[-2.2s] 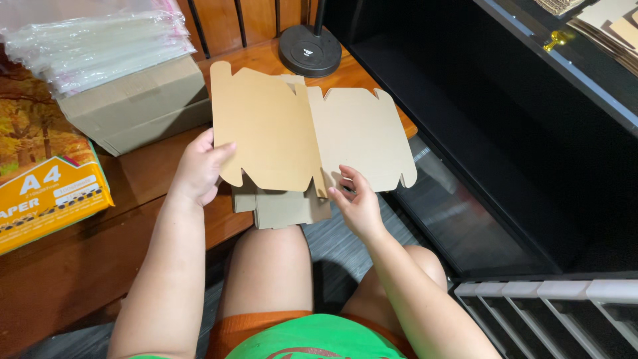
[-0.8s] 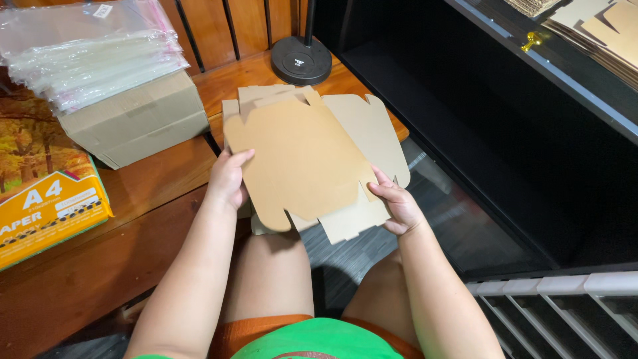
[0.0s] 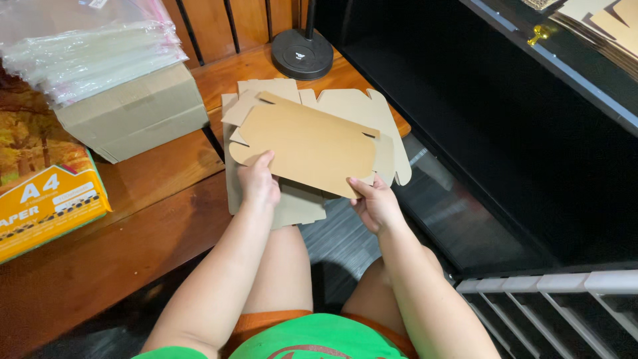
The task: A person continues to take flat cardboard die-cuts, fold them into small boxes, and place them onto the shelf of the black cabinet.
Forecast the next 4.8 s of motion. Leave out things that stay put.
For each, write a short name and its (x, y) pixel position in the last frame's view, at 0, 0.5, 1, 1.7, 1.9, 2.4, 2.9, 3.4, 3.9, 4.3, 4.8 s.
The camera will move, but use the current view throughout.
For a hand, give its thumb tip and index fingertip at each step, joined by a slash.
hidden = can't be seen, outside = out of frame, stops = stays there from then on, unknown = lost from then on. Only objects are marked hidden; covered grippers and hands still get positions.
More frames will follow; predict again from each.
brown cardboard die-cut: (307, 145) (312, 146) (312, 147) (398, 119) (475, 116) outside outside outside outside outside outside
left hand: (272, 150)/(253, 146) (260, 170)/(252, 149) (263, 170)/(256, 147) (314, 155)/(314, 124) (374, 145)/(378, 111) (560, 97)/(582, 57) outside (608, 12)/outside (607, 16)/outside (583, 30)/(624, 9) (584, 38)/(623, 30)
right hand: (351, 178)/(355, 174) (359, 180)/(384, 172) (354, 187)/(367, 160) (444, 199)/(473, 159) (543, 219)/(582, 181) outside outside outside outside outside outside

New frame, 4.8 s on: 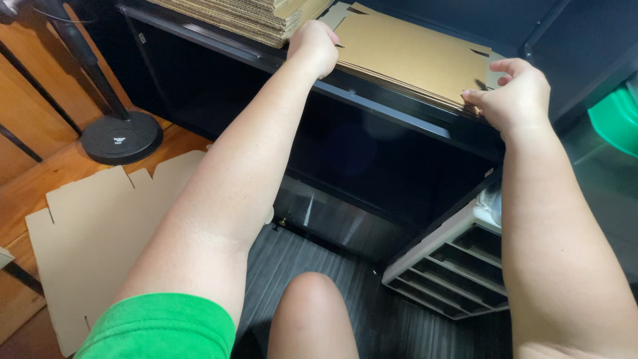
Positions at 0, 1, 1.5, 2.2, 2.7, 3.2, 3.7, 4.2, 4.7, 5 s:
brown cardboard die-cut: (414, 56) (385, 50) stops
brown cardboard die-cut: (110, 227) (110, 227) (110, 227) (110, 227) (123, 236) (125, 237) (122, 237) (120, 237) (121, 236) (115, 239)
left hand: (315, 59)/(338, 45) (312, 48)/(317, 38) (140, 216)/(133, 205) (48, 300)/(40, 294) (53, 299)/(38, 292) stops
right hand: (464, 94)/(492, 67) (467, 69)/(480, 59) (314, 180)/(315, 168) (269, 209)/(279, 203) (263, 214)/(275, 203) (267, 213)/(274, 202) (268, 213)/(273, 202) (267, 214)/(272, 203) (272, 208)/(270, 200) (260, 199)/(266, 188)

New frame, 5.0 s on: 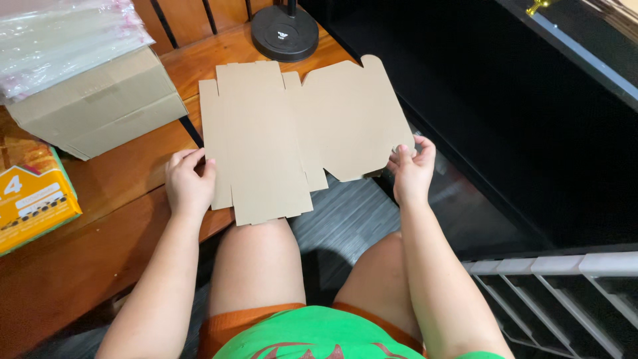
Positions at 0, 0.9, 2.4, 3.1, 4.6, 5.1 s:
brown cardboard die-cut: (297, 135) (253, 118) (286, 155) (320, 112) (581, 81) outside
left hand: (212, 161)/(203, 151) (175, 140)/(215, 142) (230, 156)/(238, 149) (253, 133)/(246, 130) (404, 99)/(401, 93) outside
right hand: (403, 145)/(414, 137) (269, 191)/(265, 167) (350, 144)/(349, 134) (341, 148)/(345, 146) outside outside

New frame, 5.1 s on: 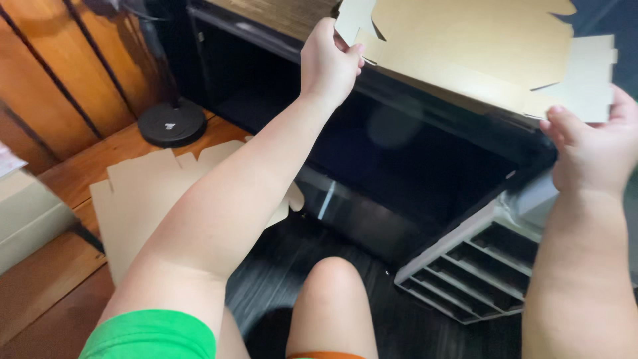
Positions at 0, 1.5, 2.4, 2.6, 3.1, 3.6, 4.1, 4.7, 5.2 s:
brown cardboard die-cut: (469, 48) (442, 65) (431, 66) stops
brown cardboard die-cut: (159, 194) (159, 194) (159, 194) (159, 194) (159, 194) (186, 210) (186, 209) (187, 208) (193, 209)
left hand: (355, 46)/(352, 42) (366, 50)/(351, 44) (206, 170)/(194, 160) (140, 223)/(131, 217) (125, 256)/(112, 250) (124, 258)/(115, 252) (121, 258)/(107, 248) (118, 258)/(110, 250) (109, 250)/(96, 241)
right hand: (554, 107)/(591, 84) (517, 108)/(521, 107) (401, 143)/(406, 132) (339, 168)/(338, 160) (300, 197)/(304, 191) (293, 207)/(303, 198) (290, 209)/(303, 196) (293, 206)/(303, 191) (300, 187)/(306, 174)

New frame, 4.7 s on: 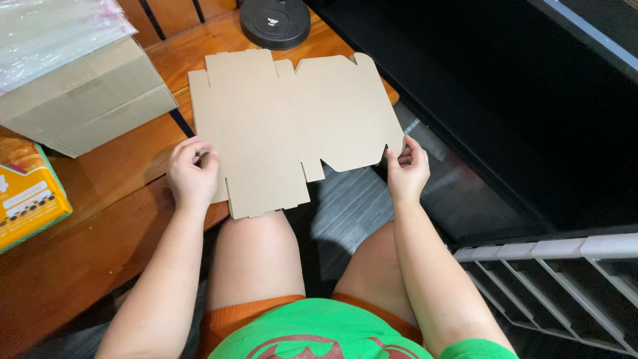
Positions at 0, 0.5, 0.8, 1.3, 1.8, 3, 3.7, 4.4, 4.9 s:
brown cardboard die-cut: (289, 124) (295, 126) (288, 123) (252, 115) (232, 125) (292, 110) (298, 125) (348, 108) outside
left hand: (214, 154)/(208, 145) (206, 144)/(196, 132) (207, 136)/(199, 127) (143, 126)/(189, 125) (199, 140)/(197, 133) (313, 138)/(298, 129) (250, 147)/(240, 128) (268, 150)/(262, 118) (448, 97)/(457, 45)
right hand: (391, 151)/(408, 137) (411, 132)/(421, 118) (392, 110)/(386, 91) (313, 153)/(314, 139) (307, 157)/(311, 147) (334, 147)/(342, 141) (351, 163)/(363, 140) (408, 173)/(430, 132) outside

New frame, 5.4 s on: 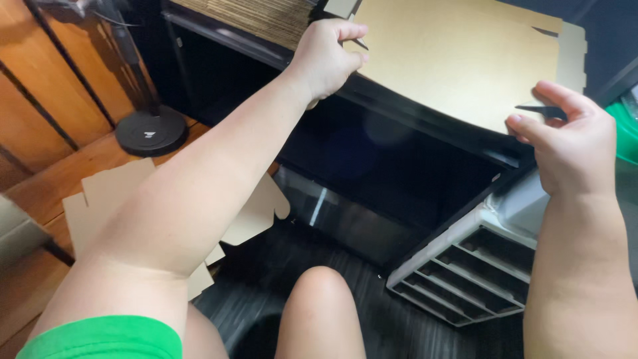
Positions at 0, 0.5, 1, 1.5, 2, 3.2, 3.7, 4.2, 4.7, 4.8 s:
brown cardboard die-cut: (459, 55) (450, 47) (434, 62) (430, 66) (428, 66) (395, 69) hidden hidden hidden hidden
left hand: (365, 58)/(366, 27) (360, 31)/(368, 22) (352, 47)/(371, 30) (355, 57)/(360, 38) (363, 58)/(358, 38) (96, 271)/(73, 260) (91, 277)/(78, 270) (93, 277)/(78, 269) (98, 276)/(76, 267) (98, 275)/(76, 266)
right hand: (513, 118)/(540, 85) (495, 88)/(513, 68) (477, 98)/(495, 82) (477, 103)/(501, 83) (476, 104)/(498, 88) (289, 178)/(289, 171) (282, 209)/(293, 200) stops

